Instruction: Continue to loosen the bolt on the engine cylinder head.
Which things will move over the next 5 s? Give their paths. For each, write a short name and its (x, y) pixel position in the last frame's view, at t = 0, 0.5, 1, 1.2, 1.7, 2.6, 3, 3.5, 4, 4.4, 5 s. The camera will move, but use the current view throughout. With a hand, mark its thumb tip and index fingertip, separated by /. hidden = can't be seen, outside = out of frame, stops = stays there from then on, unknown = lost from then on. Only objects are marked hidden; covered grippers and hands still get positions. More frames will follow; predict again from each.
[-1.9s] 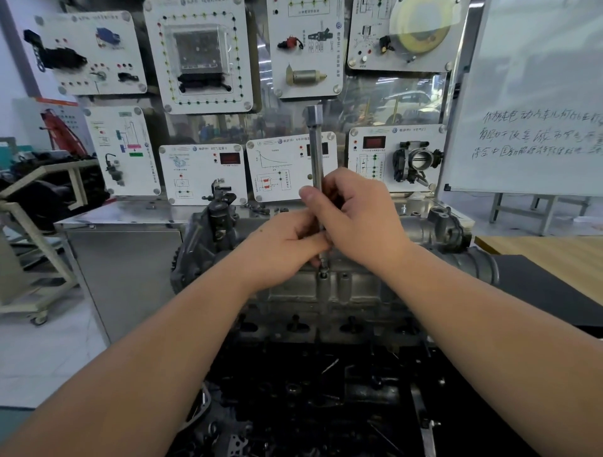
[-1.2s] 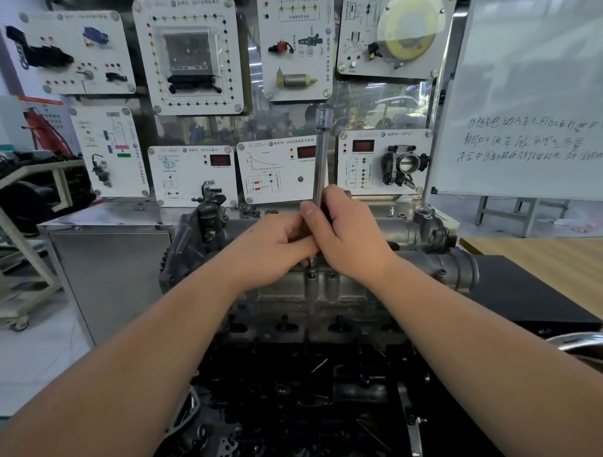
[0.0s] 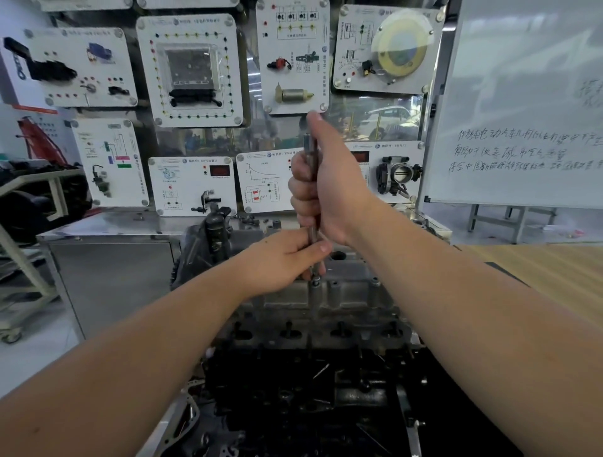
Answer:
metal socket extension bar with bit: (312, 196) (320, 202) (315, 198) (316, 203) (319, 203) (315, 204) (321, 205) (314, 205) stops
left hand: (328, 241)/(326, 261) (347, 238)/(331, 266) (333, 252)/(329, 249) (328, 252)/(322, 251) (325, 251)/(327, 252) (322, 243)/(327, 257) (331, 242)/(317, 257) (328, 243)/(324, 259) (325, 239)/(324, 261) (323, 237)/(326, 260) (322, 235)/(322, 263)
right hand: (308, 119)/(317, 174) (312, 141)/(323, 151) (307, 126)/(298, 161) (313, 125)/(313, 153) (311, 130)/(308, 153) (317, 121)/(294, 145) (334, 115)/(310, 144) (317, 118)/(301, 147) (309, 123)/(307, 146) (312, 115)/(292, 144) (307, 108)/(303, 139)

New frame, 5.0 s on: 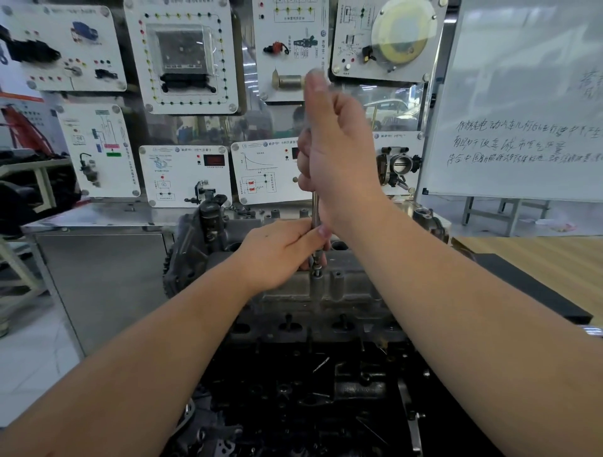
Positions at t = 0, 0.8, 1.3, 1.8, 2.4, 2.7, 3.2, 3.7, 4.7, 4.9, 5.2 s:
metal socket extension bar with bit: (316, 192) (318, 192) (322, 191) (317, 192) (321, 185) (323, 186) (310, 179) (315, 180) (325, 183) (318, 184) (318, 182)
left hand: (325, 223)/(325, 253) (335, 232)/(334, 248) (327, 237)/(331, 243) (329, 235)/(326, 243) (323, 231)/(320, 253) (330, 228)/(322, 243) (327, 227)/(313, 245) (322, 231)/(323, 244) (332, 229)/(326, 246) (329, 225)/(332, 242) (326, 232)/(330, 241)
right hand: (313, 80)/(308, 116) (326, 83)/(308, 123) (340, 92)/(305, 124) (334, 99)/(299, 129) (322, 133)/(305, 139) (323, 147)/(305, 167) (296, 179)/(306, 175) (311, 183)/(299, 186) (304, 194)/(304, 201) (311, 191)/(299, 210) (305, 197)/(299, 208)

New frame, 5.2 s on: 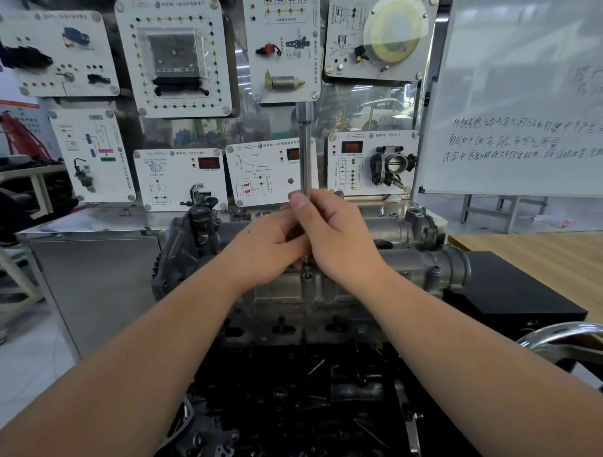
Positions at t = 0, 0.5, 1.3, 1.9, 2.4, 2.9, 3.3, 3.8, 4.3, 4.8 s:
left hand: (316, 233)/(320, 243) (322, 226)/(334, 246) (317, 238)/(321, 233) (315, 238)/(319, 238) (317, 228)/(322, 239) (316, 235)/(324, 239) (326, 238)/(328, 226) (319, 229)/(294, 241) (315, 232)/(288, 250) (313, 230)/(289, 251)
right hand: (293, 198)/(287, 209) (301, 206)/(312, 230) (303, 211)/(290, 207) (299, 214)/(289, 205) (307, 210)/(291, 226) (302, 209)/(289, 208) (297, 161)/(292, 166) (276, 99)/(287, 133) (289, 92)/(290, 117) (305, 79)/(282, 122)

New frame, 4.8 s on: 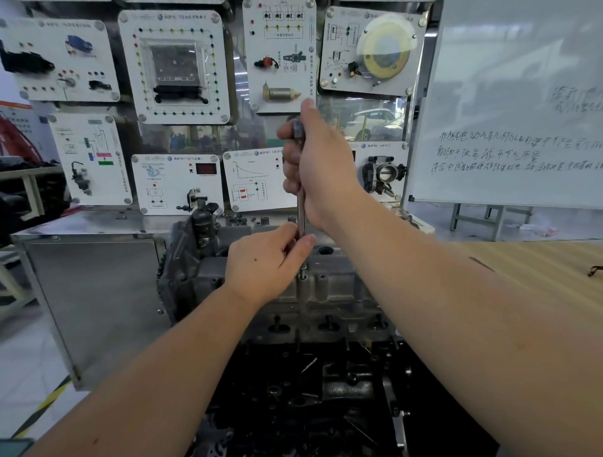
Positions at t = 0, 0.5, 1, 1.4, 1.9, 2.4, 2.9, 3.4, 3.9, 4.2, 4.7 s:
left hand: (308, 235)/(286, 254) (318, 242)/(286, 257) (308, 232)/(293, 249) (303, 232)/(291, 243) (315, 230)/(298, 254) (316, 226)/(320, 242) (314, 230)/(315, 245) (309, 230)/(314, 245) (304, 236)/(316, 240) (320, 237)/(314, 244) (311, 235)/(315, 241)
right hand: (303, 101)/(282, 138) (301, 103)/(276, 140) (310, 111)/(285, 135) (293, 106)/(287, 134) (297, 111)/(302, 134) (304, 106)/(292, 135) (303, 106)/(277, 136) (302, 108)/(275, 136) (303, 113)/(273, 142) (301, 126)/(297, 147) (301, 145)/(286, 168)

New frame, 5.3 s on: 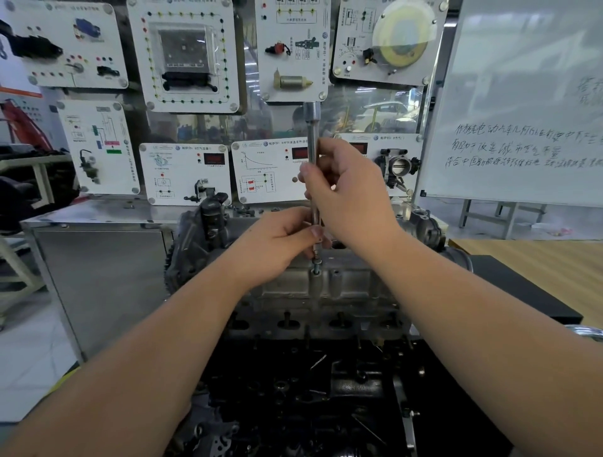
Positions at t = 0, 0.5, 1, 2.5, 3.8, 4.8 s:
right hand: (306, 162)/(305, 143) (308, 183)/(303, 182) (309, 171)/(305, 175) (321, 103)/(310, 123) (326, 104)/(332, 128) (310, 99)/(285, 125)

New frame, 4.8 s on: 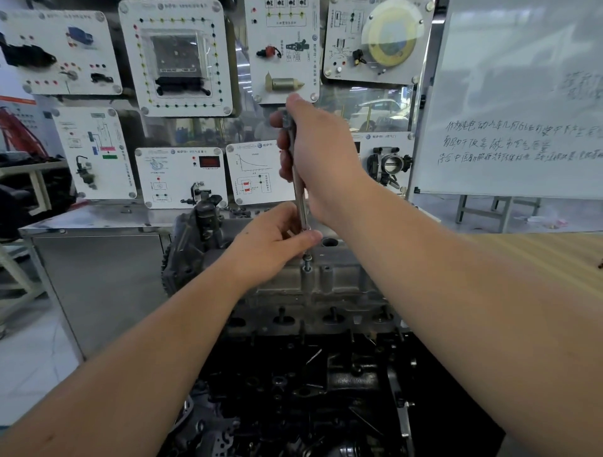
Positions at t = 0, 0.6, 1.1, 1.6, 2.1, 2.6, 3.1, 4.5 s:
left hand: (320, 232)/(313, 227) (324, 231)/(315, 239) (319, 229)/(321, 232) (315, 229)/(319, 233) (329, 234)/(318, 234) (318, 235)/(319, 237) (320, 231)/(319, 238) (319, 231)/(325, 225)
right hand: (295, 104)/(271, 130) (308, 85)/(294, 124) (311, 88)/(283, 126) (315, 96)/(294, 119) (296, 94)/(274, 129) (295, 102)/(286, 122) (309, 97)/(302, 120) (294, 99)/(278, 127)

